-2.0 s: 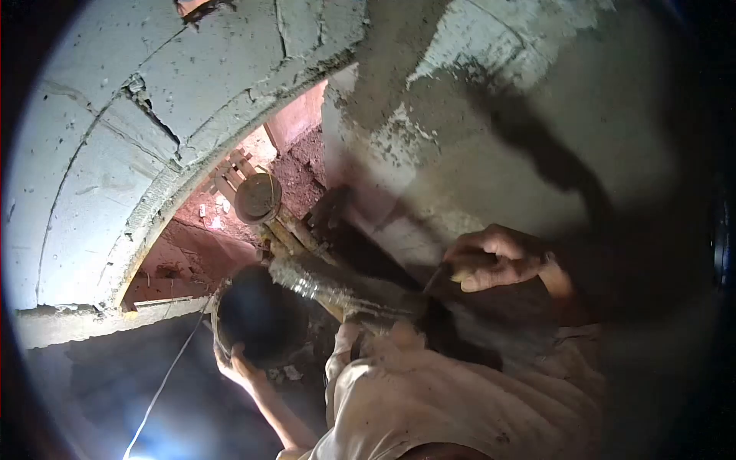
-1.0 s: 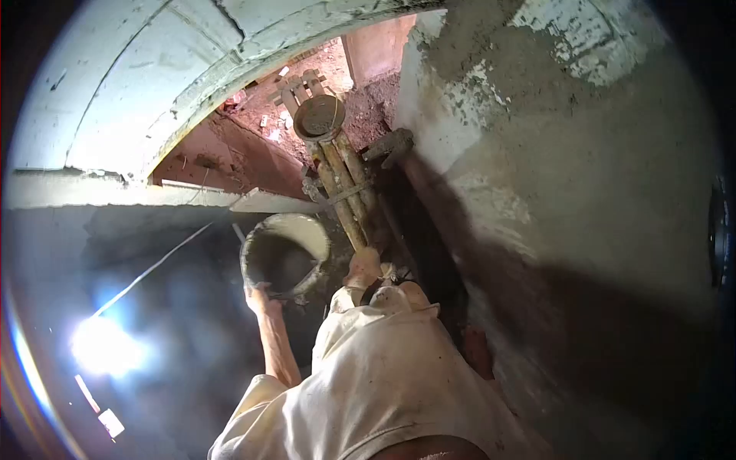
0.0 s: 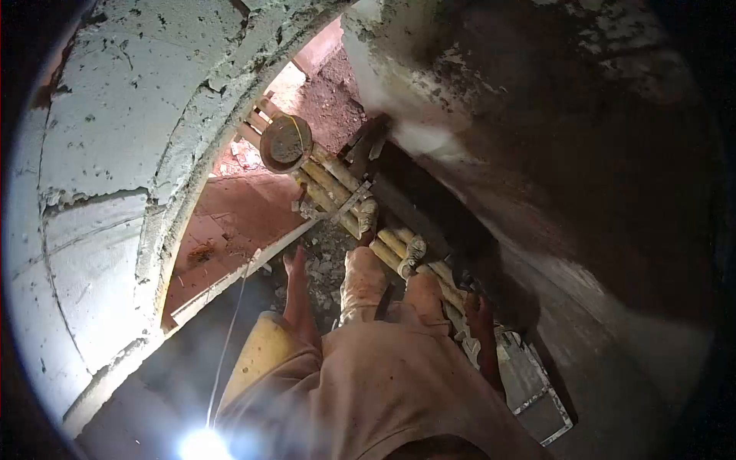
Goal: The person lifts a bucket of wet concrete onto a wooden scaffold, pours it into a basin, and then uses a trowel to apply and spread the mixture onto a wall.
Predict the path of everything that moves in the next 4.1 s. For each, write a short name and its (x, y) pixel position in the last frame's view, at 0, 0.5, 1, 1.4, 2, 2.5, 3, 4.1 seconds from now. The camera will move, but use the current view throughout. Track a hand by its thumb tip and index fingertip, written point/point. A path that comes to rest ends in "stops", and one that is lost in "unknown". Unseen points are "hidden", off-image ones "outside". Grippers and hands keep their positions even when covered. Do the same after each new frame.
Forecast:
orange mortar bucket with yellow handle: (285, 144) (285, 144) (289, 141) (290, 142) (327, 173) (330, 188) stops
wooden-handled trowel: (469, 290) (485, 309) (459, 331) (459, 312) (464, 319) (475, 287) (335, 183) hidden
left hand: (298, 242)/(284, 246) (280, 177)/(275, 178) (300, 127)/(290, 128) (285, 142)/(286, 143) (320, 182)/(322, 186) (311, 212)/(320, 214) (317, 252)/(313, 251) (364, 191)/(356, 181)
right hand: (466, 298)/(474, 292) (485, 309)/(487, 308) (455, 324)/(458, 326) (456, 305)/(456, 310) (471, 321)/(467, 328) (470, 290)/(479, 285) (349, 200)/(348, 193) (460, 348)/(468, 348)

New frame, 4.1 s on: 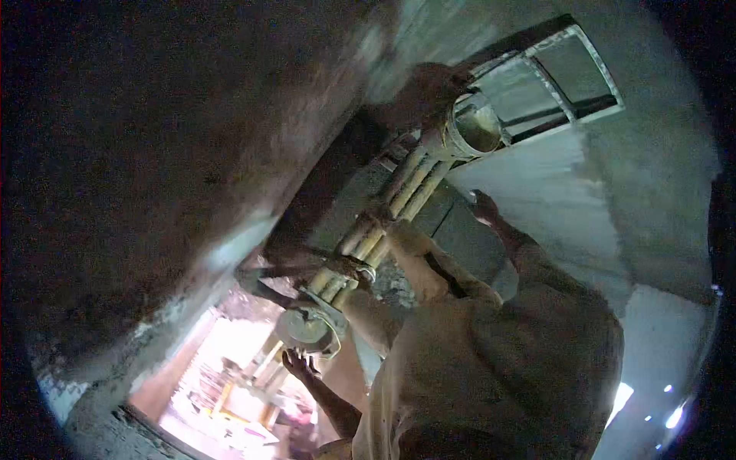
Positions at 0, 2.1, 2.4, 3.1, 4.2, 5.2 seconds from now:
small round water scoop: hidden hidden (480, 109) (330, 250) (433, 152) hidden
left hand: (288, 348)/(282, 347) (454, 113)/(442, 105) (447, 110)/(437, 112) (294, 262)/(292, 250) (323, 391)/(314, 394) (373, 382)/(364, 388)

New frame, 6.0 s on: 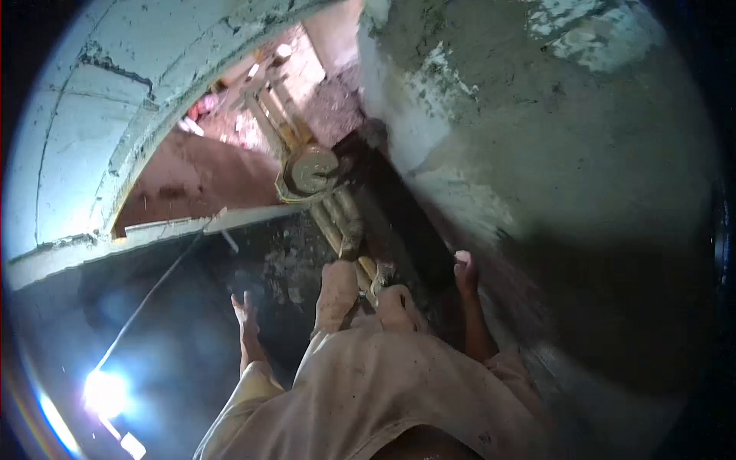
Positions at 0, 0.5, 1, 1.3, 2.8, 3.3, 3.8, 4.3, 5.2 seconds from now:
wooden-handled trowel: (323, 176) (323, 176) (323, 176) (321, 178) (319, 161) (318, 164) (332, 162) (324, 166) (328, 172)
left hand: (246, 288)/(233, 292) (243, 246)/(238, 248) (282, 206)/(283, 211) (278, 199)/(287, 198) (280, 196)/(285, 196) (281, 196)/(286, 195) (281, 195)/(287, 195) (279, 194)/(287, 196) (279, 203)/(288, 202)
right hand: (457, 263)/(459, 253) (428, 244)/(425, 231) (328, 202)/(328, 181) (318, 183)/(320, 171) (299, 162)/(302, 161) (305, 164)/(306, 162) (309, 152)/(309, 147) (310, 158)/(314, 158) (328, 173)/(325, 169)

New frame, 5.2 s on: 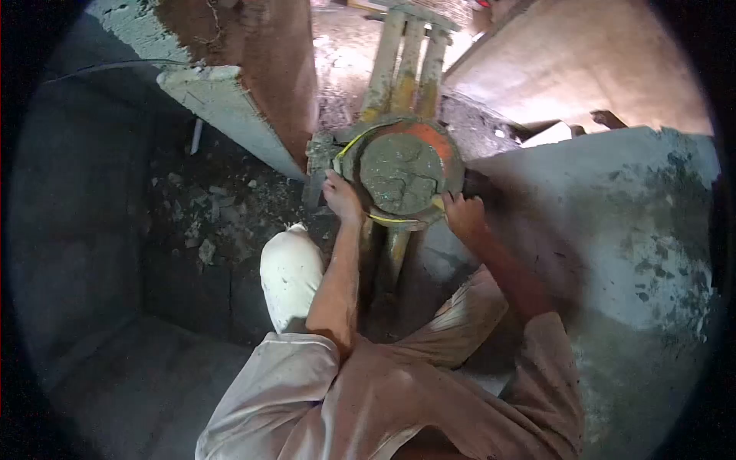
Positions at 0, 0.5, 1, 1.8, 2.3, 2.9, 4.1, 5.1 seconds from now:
wooden-handled trowel: (425, 193) (437, 180) (398, 188) (455, 191) (411, 196) (422, 211) (415, 178) (420, 178)
left hand: (331, 165)/(339, 176) (337, 149)/(343, 169) stops
right hand: (450, 204)/(450, 195) (446, 190)/(454, 177) (398, 204)/(395, 208) (475, 203)/(474, 184) (411, 210)/(410, 198) (451, 206)/(435, 209) (428, 152)/(431, 155) (430, 203)/(429, 196)

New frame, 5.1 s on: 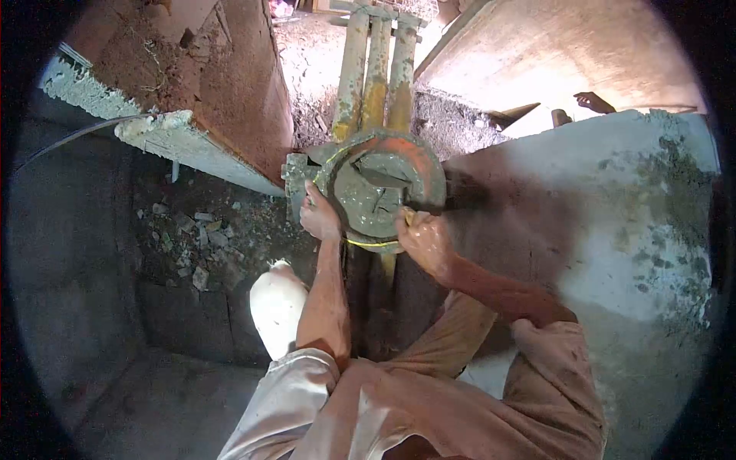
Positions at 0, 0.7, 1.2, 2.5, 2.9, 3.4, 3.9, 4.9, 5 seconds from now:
wooden-handled trowel: (398, 198) (416, 207) (375, 217) (415, 197) (428, 158) (394, 200) (409, 190) (397, 189) (395, 159)
right hand: (412, 223)/(410, 216) (431, 230)/(427, 213) (381, 227)/(380, 230) (424, 180)/(428, 178) (442, 144)/(458, 145) (413, 201)/(418, 203) (423, 155)/(423, 152) (411, 148)/(410, 150) (412, 119)/(408, 125)

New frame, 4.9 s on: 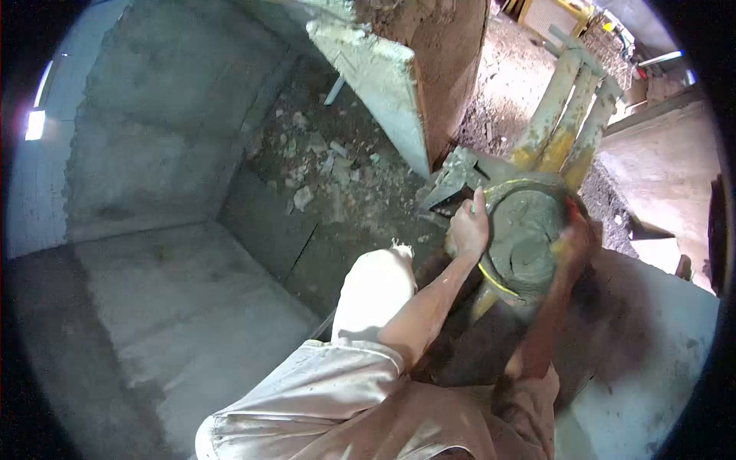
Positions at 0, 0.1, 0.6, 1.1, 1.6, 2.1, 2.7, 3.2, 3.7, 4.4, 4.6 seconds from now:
wooden-handled trowel: (550, 251) (563, 222) (552, 272) (586, 223) (569, 282) (544, 230) (558, 219) (547, 264) (577, 227) (553, 262) (569, 233)
right hand: (583, 222)/(580, 224) (597, 196)/(590, 199) (591, 287)/(590, 292) (594, 217)/(597, 217) (594, 281)/(594, 289) (543, 221)/(550, 223) (590, 207)/(589, 210) (569, 256)/(576, 256) (600, 203)/(601, 208) (594, 250)/(592, 254) (600, 212)/(594, 213)

